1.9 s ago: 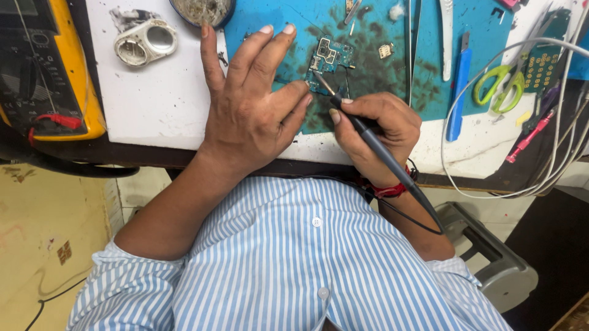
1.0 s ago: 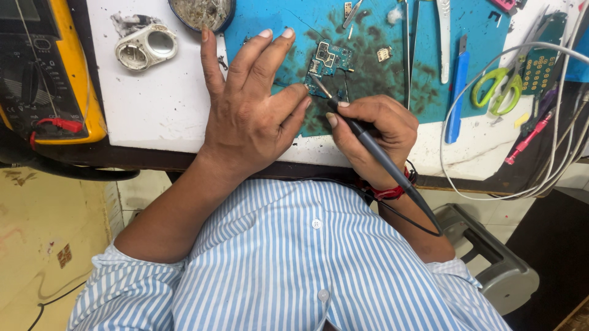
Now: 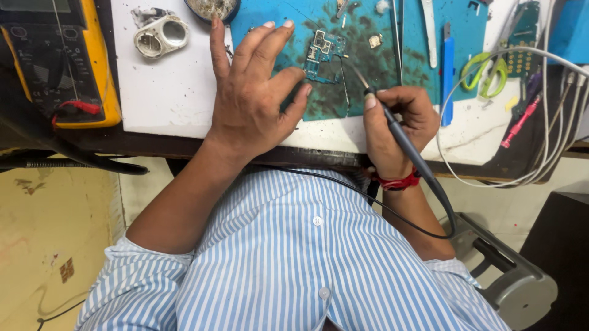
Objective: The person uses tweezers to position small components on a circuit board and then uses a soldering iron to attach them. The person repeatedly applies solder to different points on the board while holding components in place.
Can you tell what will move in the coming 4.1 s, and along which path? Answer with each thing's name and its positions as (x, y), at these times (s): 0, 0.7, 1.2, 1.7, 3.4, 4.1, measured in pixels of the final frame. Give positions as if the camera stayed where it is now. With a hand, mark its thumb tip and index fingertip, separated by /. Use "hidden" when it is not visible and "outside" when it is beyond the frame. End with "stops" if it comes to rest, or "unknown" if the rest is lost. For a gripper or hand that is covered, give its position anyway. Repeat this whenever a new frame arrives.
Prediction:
metal tweezers: (399, 39) (399, 39) (399, 39) (399, 39) (382, 91) (350, 100)
round flux tin: (212, 5) (212, 5) (212, 5) (212, 5) (228, 21) (283, 63)
left hand: (303, 88)/(293, 83) (323, 197)/(322, 141) (272, 172)/(261, 150) (302, 149)/(297, 131) (254, 41)/outside (307, 91)/(264, 37)

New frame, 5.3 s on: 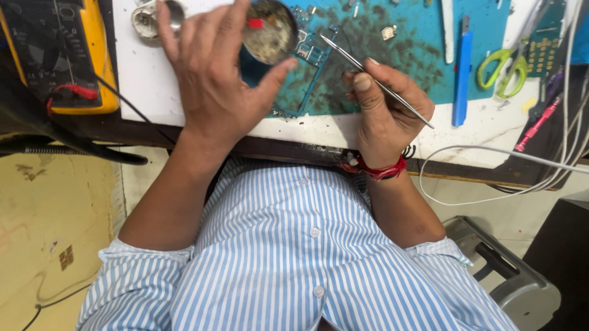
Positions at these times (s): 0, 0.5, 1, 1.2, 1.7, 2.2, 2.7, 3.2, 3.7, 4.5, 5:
metal tweezers: (377, 83) (368, 94) (354, 92) (354, 94) (353, 92) (354, 93) (351, 92) (340, 98) (340, 100) (344, 97) (339, 103)
left hand: (288, 64)/outside (280, 61)/(274, 31) (293, 77)/(286, 74) (294, 78)/(289, 70) stops
right hand: (361, 79)/(370, 60) (351, 86)/(356, 69) (340, 91)/(345, 78) (339, 91)/(344, 79) (340, 91)/(346, 77) (340, 91)/(344, 78) (335, 91)/(342, 75) (327, 96)/(329, 83) (327, 100)/(330, 88) (333, 95)/(336, 82) (329, 103)/(335, 90)

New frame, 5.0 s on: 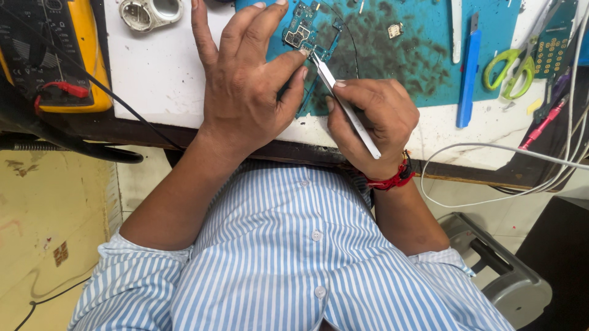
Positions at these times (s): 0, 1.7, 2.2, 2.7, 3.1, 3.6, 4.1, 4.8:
dark grey soldering iron: hidden hidden hidden outside (399, 55) (376, 91) (407, 79) (382, 118)
metal tweezers: (345, 104) (195, 59) (87, 209) (149, 98) (213, 36) (238, 46) (242, 49) (239, 43)
left hand: (296, 75)/(296, 64) (254, 65)/(229, 45) (150, 194)/(116, 164) (199, 87)/(189, 59) (271, 33)/(267, 16) (284, 44)/(278, 28) (286, 47)/(282, 30) (286, 41)/(281, 36)
right hand: (333, 103)/(340, 90) (369, 42)/outside unknown

